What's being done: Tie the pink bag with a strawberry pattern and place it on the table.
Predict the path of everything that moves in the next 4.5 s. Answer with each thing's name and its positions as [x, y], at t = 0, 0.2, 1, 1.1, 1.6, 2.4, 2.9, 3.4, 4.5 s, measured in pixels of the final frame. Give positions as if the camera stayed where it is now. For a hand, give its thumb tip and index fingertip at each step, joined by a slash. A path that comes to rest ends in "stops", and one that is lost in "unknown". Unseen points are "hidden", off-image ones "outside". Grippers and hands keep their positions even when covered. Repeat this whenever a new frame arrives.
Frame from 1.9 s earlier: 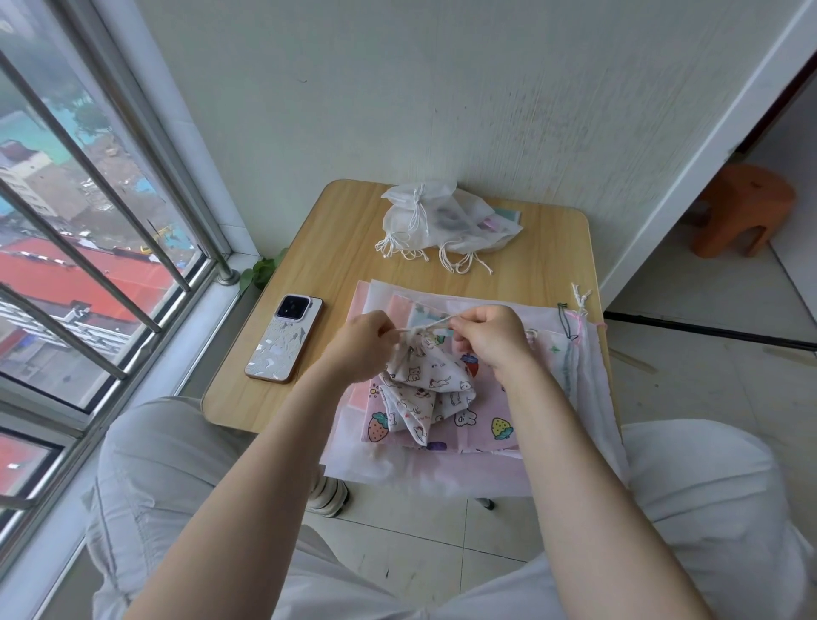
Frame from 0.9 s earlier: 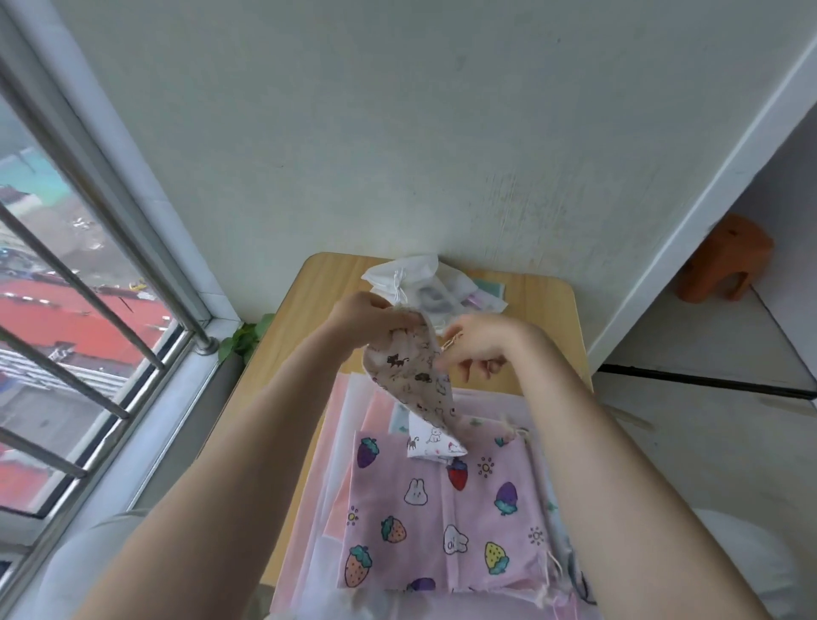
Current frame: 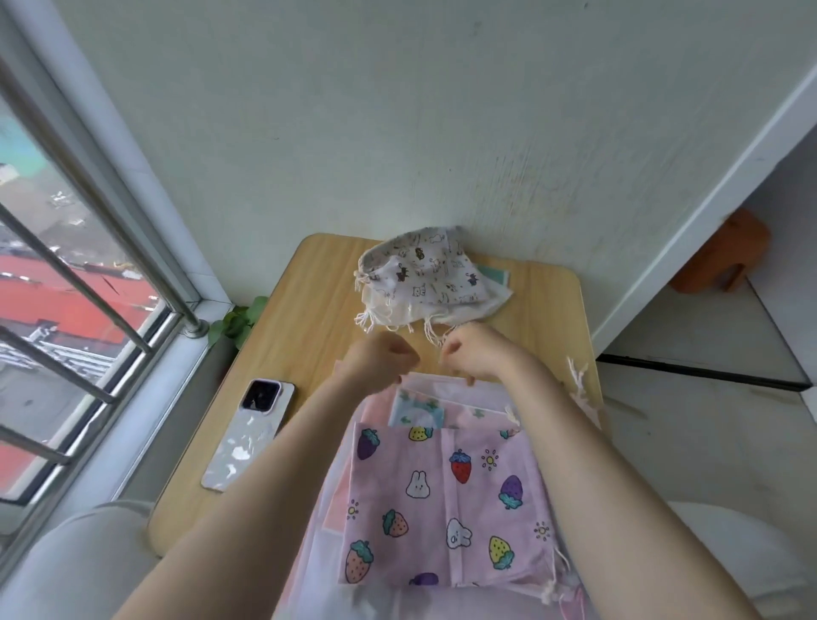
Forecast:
pink strawberry-pattern drawstring bag: [444, 505] [442, 498] [384, 519] [385, 529] [375, 545] [378, 548] [366, 559] [384, 537] [390, 552]
left hand: [413, 360]/[415, 364] [431, 428]/[436, 416] [357, 476]/[350, 471] [360, 499]/[350, 489] [349, 384]/[369, 398] [368, 396]/[358, 432] [387, 415]/[369, 451] [341, 395]/[331, 436] [352, 419]/[358, 424]
right hand: [446, 358]/[442, 368] [466, 415]/[461, 419] [430, 417]/[435, 402] [410, 428]/[412, 410] [387, 446]/[397, 444] [403, 421]/[403, 424] [448, 456]/[443, 456] [454, 424]/[455, 425] [488, 432]/[484, 416]

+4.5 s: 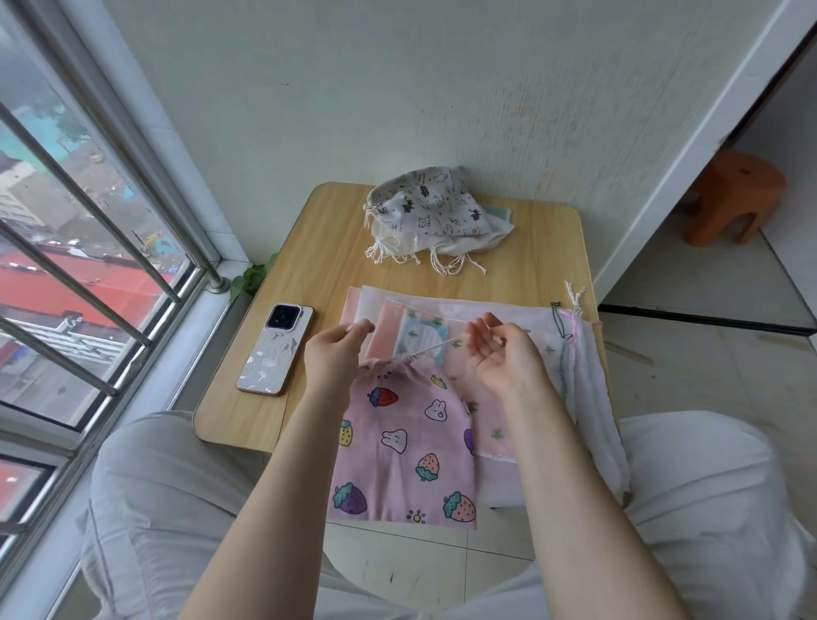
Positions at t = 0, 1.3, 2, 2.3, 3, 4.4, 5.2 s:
left hand: [366, 322]/[372, 329] [411, 346]/[407, 358] [441, 341]/[430, 361] [423, 320]/[422, 336] [415, 342]/[418, 329] [388, 324]/[387, 334] [372, 329]/[378, 300]
right hand: [488, 334]/[484, 319] [424, 347]/[430, 358] [419, 308]/[412, 311] [434, 323]/[440, 347] [424, 341]/[415, 328] [458, 302]/[463, 309] [418, 350]/[420, 342]

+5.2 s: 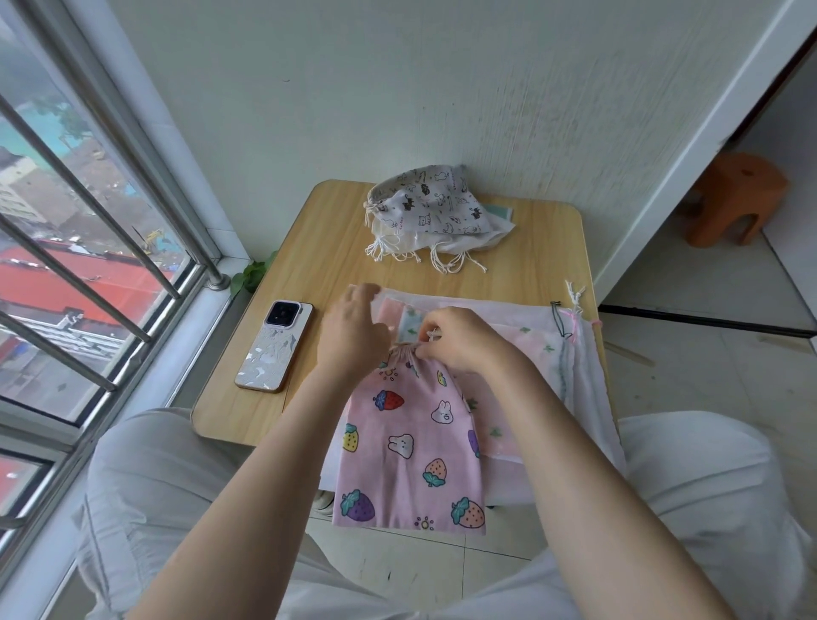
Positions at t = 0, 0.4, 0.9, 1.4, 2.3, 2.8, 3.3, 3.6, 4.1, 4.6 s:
pink strawberry-pattern drawstring bag: [407, 442] [411, 439] [410, 438] [411, 440] [413, 440] [412, 441] [416, 434] [418, 434] [418, 432] [422, 395]
left hand: [371, 326]/[378, 297] [404, 337]/[389, 354] [405, 334]/[417, 335] [412, 330]/[423, 344] [416, 335]/[402, 332] [421, 346]/[416, 349] [413, 339]/[402, 327] [418, 340]/[419, 334] [409, 347]/[397, 360] [423, 309]/[399, 317]
right hand: [417, 348]/[419, 339] [425, 349]/[429, 340] [440, 343]/[435, 357] [433, 313]/[409, 301] [420, 347]/[420, 337] [417, 336]/[411, 332] [421, 340]/[420, 349] [423, 340]/[426, 343] [438, 331]/[440, 330] [420, 308]/[440, 301]

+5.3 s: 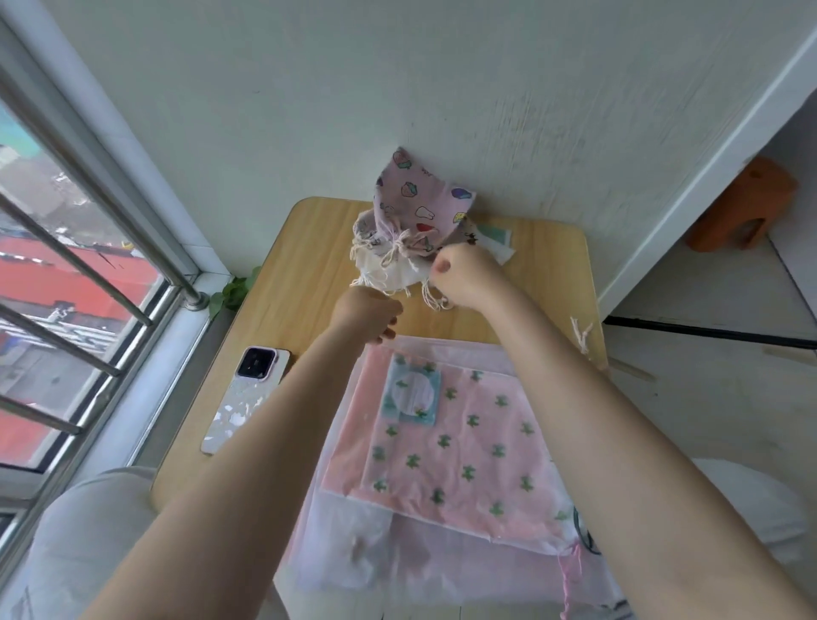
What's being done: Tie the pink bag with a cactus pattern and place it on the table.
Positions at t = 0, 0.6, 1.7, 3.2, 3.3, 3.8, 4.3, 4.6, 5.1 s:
translucent cactus-pattern drawstring bag: [465, 445] [473, 467] [433, 462] [429, 471] [429, 478] [436, 504] [438, 495] [439, 493] [438, 505]
plain pink plastic drawstring bag: [357, 435] [401, 554] outside stops
left hand: [395, 310]/[396, 313] [420, 405]/[392, 397] [375, 347]/[377, 359] [318, 358]/[317, 362] [312, 362]/[306, 367] [380, 387]/[346, 414] [366, 356]/[359, 362] [371, 368]/[363, 398] [415, 389]/[416, 392]
right hand: [440, 271]/[436, 278] [482, 376]/[474, 373] [405, 361]/[391, 348] [495, 362]/[504, 356] [508, 370]/[521, 365] [436, 371]/[466, 395] [439, 350]/[437, 337] [449, 371]/[456, 394] [417, 378]/[443, 403]

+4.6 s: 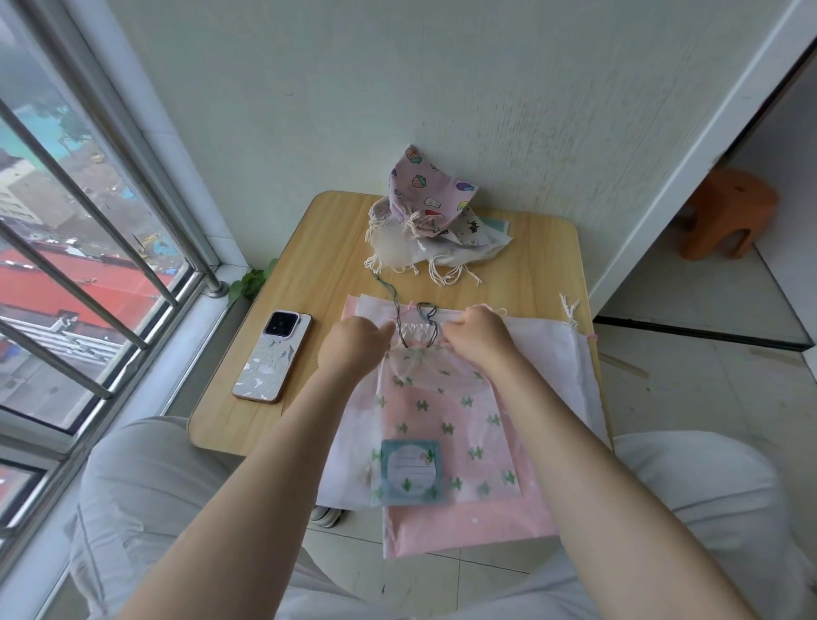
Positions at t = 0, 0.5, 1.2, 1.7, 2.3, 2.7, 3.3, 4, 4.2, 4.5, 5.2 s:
translucent cactus-pattern drawstring bag: [442, 428] [441, 435] [441, 445] [441, 434] [443, 430] [428, 430] [432, 425] [439, 428] [442, 431] [442, 437] [445, 431]
left hand: [384, 322]/[376, 351] [422, 340]/[423, 341] [445, 342]/[441, 356] [420, 325]/[420, 336] [419, 340]/[421, 324] [413, 333]/[414, 323] [402, 323]/[405, 333] [387, 331]/[392, 348] [366, 323]/[379, 333] [361, 308]/[329, 271] [395, 341]/[404, 347]
right hand: [452, 327]/[458, 345] [424, 333]/[446, 351] [425, 302]/[415, 313] [422, 338]/[426, 352] [416, 340]/[410, 339] [422, 337]/[416, 339] [458, 285]/[470, 303] [418, 350]/[434, 347] [427, 354]/[425, 349] [427, 357]/[428, 361] [442, 340]/[427, 344]

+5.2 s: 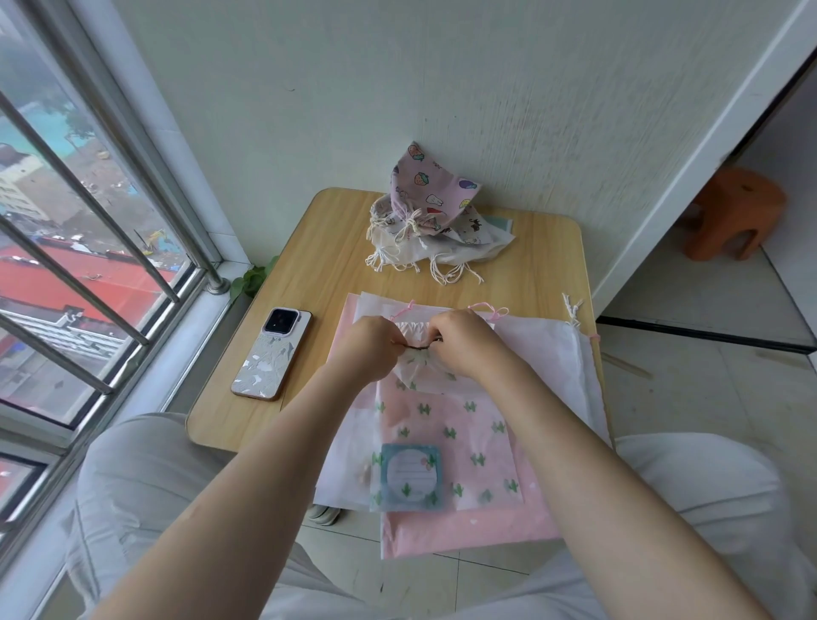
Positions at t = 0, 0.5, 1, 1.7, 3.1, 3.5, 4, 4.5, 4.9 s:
translucent cactus-pattern drawstring bag: [444, 431] [438, 439] [443, 439] [449, 438] [452, 423] [448, 420] [450, 416] [452, 411] [450, 404]
left hand: [395, 340]/[404, 346] [407, 334]/[405, 349] [416, 336]/[416, 346] [423, 340]/[420, 355] [417, 331]/[414, 336] [417, 338]/[422, 330] [417, 331]/[414, 329] [408, 328]/[410, 328] [417, 317]/[393, 311]
right hand: [442, 339]/[427, 343] [431, 351]/[426, 357] [419, 343]/[421, 347] [408, 298]/[404, 292] [423, 343]/[428, 333] [422, 334]/[420, 329] [420, 324]/[417, 321] [431, 320]/[419, 329] [423, 327]/[417, 334]

